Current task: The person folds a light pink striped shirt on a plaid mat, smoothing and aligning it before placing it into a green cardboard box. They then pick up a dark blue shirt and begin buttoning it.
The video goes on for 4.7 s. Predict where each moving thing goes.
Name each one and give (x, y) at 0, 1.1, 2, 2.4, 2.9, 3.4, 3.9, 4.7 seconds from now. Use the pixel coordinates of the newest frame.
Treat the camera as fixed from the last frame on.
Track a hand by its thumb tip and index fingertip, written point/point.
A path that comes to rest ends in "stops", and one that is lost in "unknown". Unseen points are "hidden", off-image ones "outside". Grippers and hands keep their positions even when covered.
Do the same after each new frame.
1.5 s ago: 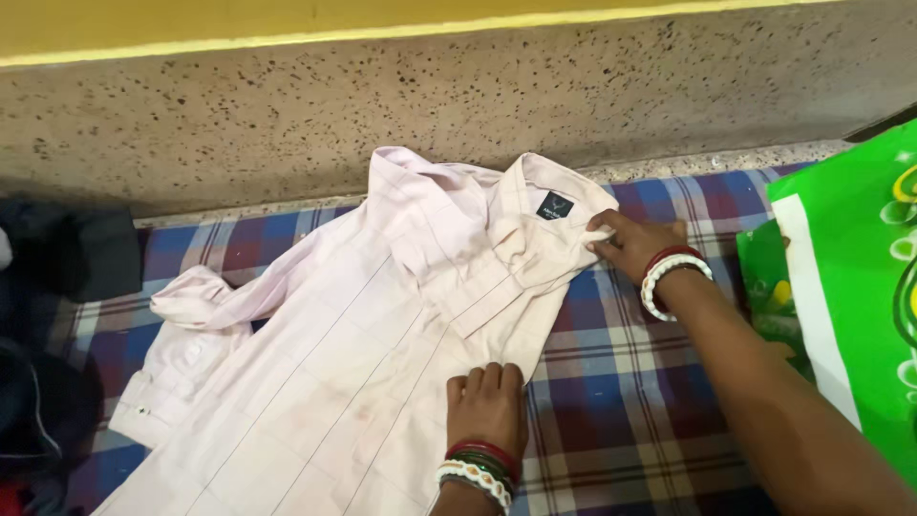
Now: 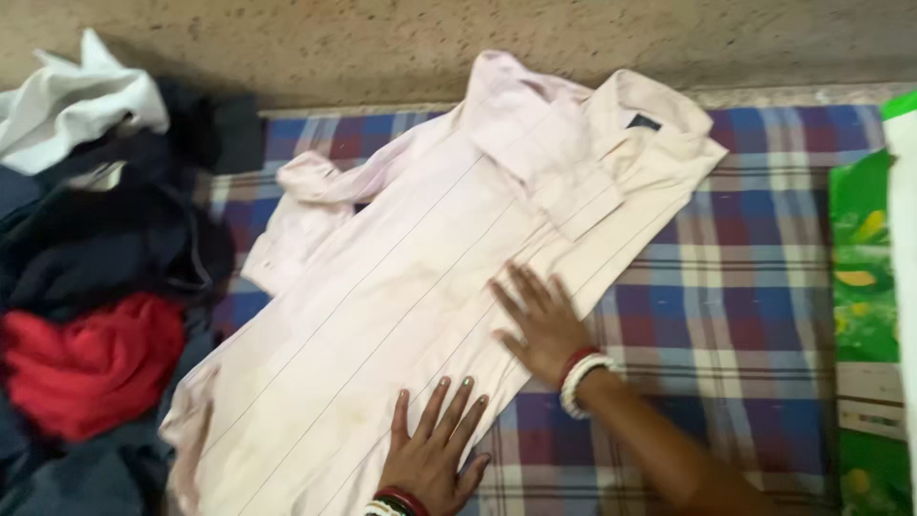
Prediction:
light pink striped shirt: (423, 294) (420, 318) (412, 314) (414, 302) (414, 302) (414, 302) (437, 273) (423, 325)
left hand: (486, 456)/(482, 395) (271, 512)/(264, 481) (389, 450)/(372, 401) (394, 450)/(377, 399) (485, 376)/(473, 326) (489, 349)/(484, 302) (491, 344)/(486, 300) (423, 376)/(422, 360)
right hand: (498, 332)/(497, 279) (460, 366)/(471, 306) (486, 346)/(489, 292) (460, 380)/(449, 326) (491, 361)/(487, 306) (593, 255)/(604, 215) (535, 201)/(552, 155) (477, 399)/(461, 389)

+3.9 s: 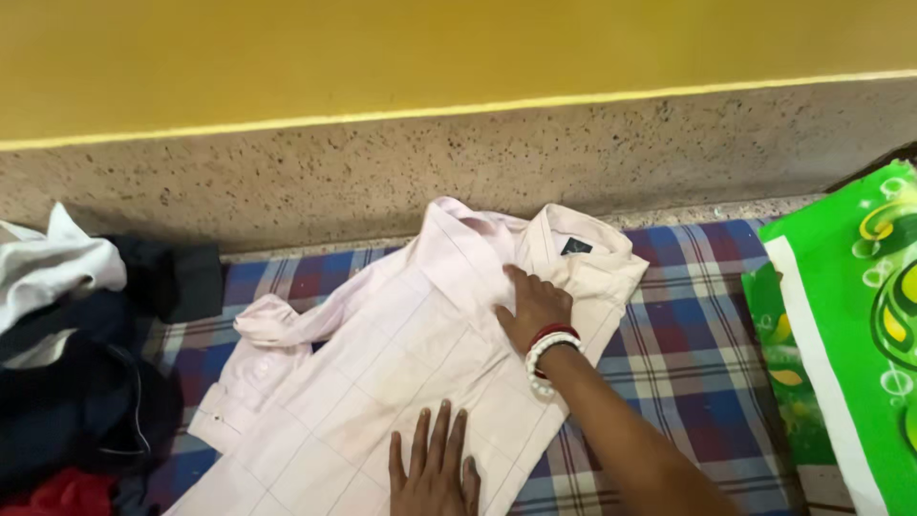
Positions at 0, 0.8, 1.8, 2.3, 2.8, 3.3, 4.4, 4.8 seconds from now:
light pink striped shirt: (408, 387) (398, 446) (406, 435) (435, 377) (435, 363) (439, 373) (417, 413) (404, 424)
left hand: (468, 458)/(458, 411) (400, 503)/(399, 483) (437, 465)/(416, 443) (484, 326)/(476, 318) (499, 342)/(495, 307) (511, 381)/(500, 333) outside/(435, 460) outside
right hand: (496, 307)/(506, 265) outside/(440, 515) (579, 392)/(573, 384) (605, 282)/(605, 269) (573, 297)/(587, 271) (616, 281)/(622, 253) (490, 471)/(470, 420) outside

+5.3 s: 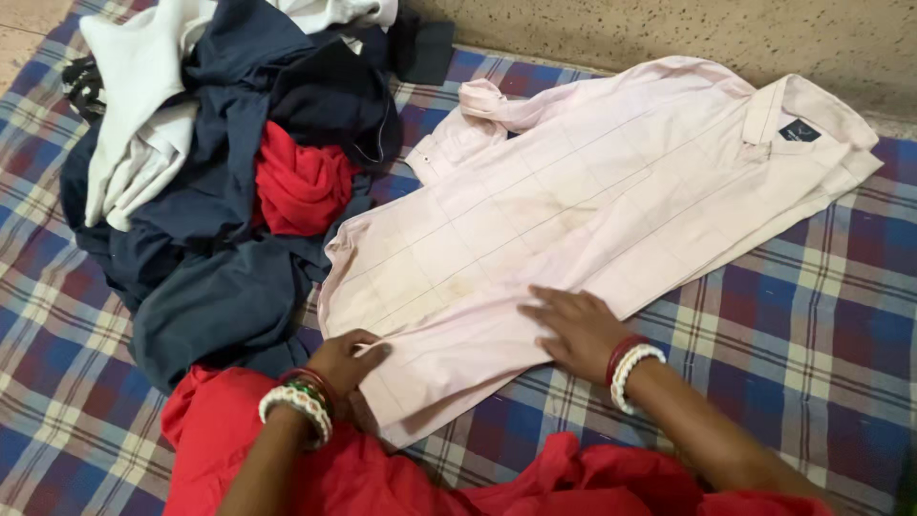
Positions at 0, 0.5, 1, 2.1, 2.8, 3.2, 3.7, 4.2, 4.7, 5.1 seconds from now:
light pink striped shirt: (562, 229) (589, 199) (568, 219) (572, 208) stops
left hand: (385, 351)/(378, 346) (486, 330)/(482, 285) (466, 331)/(459, 289) (459, 334)/(454, 297) (405, 347)/(396, 308) (407, 349)/(399, 308) (494, 298)/(486, 261) (558, 273)/(558, 234) (568, 268)/(571, 231) (627, 266)/(629, 225)
right hand: (539, 344)/(522, 310) (494, 326)/(488, 281) (603, 259)/(620, 217) (473, 341)/(465, 296) (434, 386)/(420, 339) (525, 317)/(528, 273) (510, 331)/(505, 287) (576, 286)/(581, 240) (666, 222)/(685, 180) (633, 248)/(642, 207)

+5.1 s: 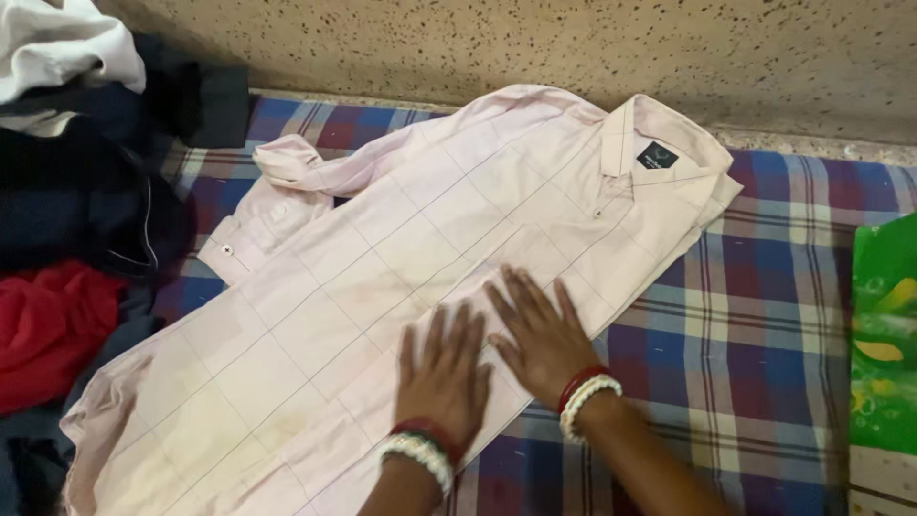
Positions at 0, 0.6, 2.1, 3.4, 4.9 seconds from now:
light pink striped shirt: (394, 301) (394, 301) (410, 269) (437, 354) (465, 372)
left hand: (488, 365)/(478, 311) (541, 301)/(539, 250) (288, 307)/(251, 262) outside (374, 446)/(336, 402)
right hand: (492, 336)/(490, 281) (594, 225)/(613, 173) (427, 229)/(413, 186) (571, 208)/(567, 206) (397, 406)/(385, 345)

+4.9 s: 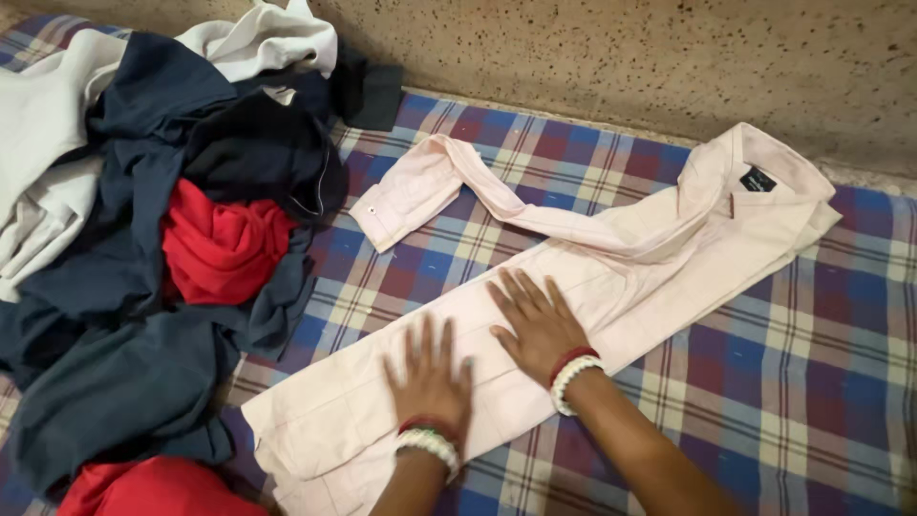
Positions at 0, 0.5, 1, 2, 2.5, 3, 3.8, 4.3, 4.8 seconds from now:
light pink striped shirt: (552, 315) (552, 313) (570, 304) (611, 318) (620, 289) (623, 280) (613, 281) (610, 292) (584, 304)
left hand: (467, 360)/(444, 320) (414, 359)/(389, 323) (497, 356)/(484, 311) (633, 364)/(628, 345) (598, 228)/(591, 219) (585, 206)/(581, 207) (572, 235)/(567, 195) (623, 368)/(626, 325) (577, 379)/(571, 364)
right hand: (493, 329)/(492, 281) (469, 343)/(464, 296) (560, 256)/(557, 219) (749, 249)/(738, 247) (706, 157)/(733, 170) (760, 132)/(759, 133) (645, 205)/(667, 166) (712, 250)/(720, 218) (729, 282)/(734, 261)

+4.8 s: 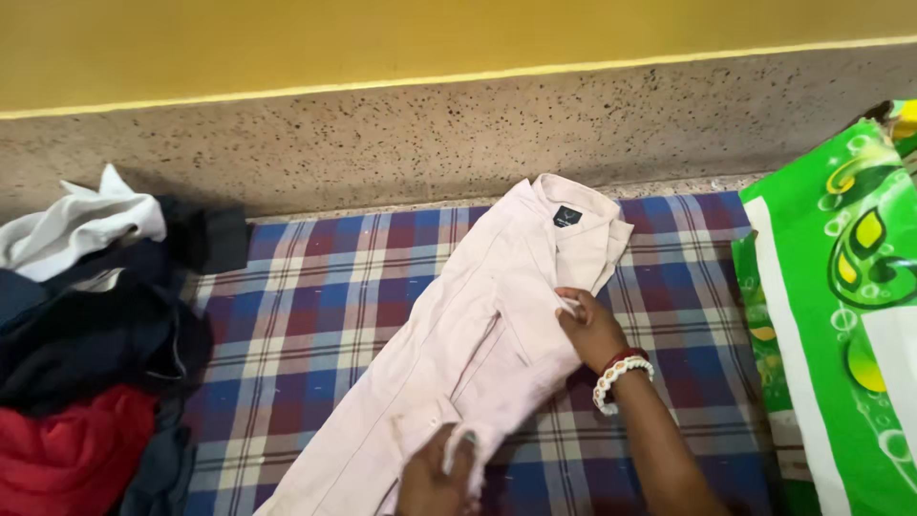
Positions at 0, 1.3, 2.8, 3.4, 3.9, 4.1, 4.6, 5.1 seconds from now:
light pink striped shirt: (456, 373) (443, 391) (493, 333) (484, 338) (460, 360) (452, 370) (440, 388) (432, 393)
left hand: (469, 446)/(464, 432) (383, 423)/(375, 421) (507, 219)/(505, 223) (487, 267)/(478, 254) (451, 336)/(439, 343) (425, 338)/(421, 342) (402, 386)/(387, 397) (345, 484)/(335, 498)
right hand: (558, 313)/(558, 293) (465, 325)/(470, 273) (518, 288)/(527, 265) (474, 305)/(482, 267) (474, 312)/(480, 274) (470, 316)/(479, 278) (440, 353)/(444, 309) (407, 417)/(384, 378)

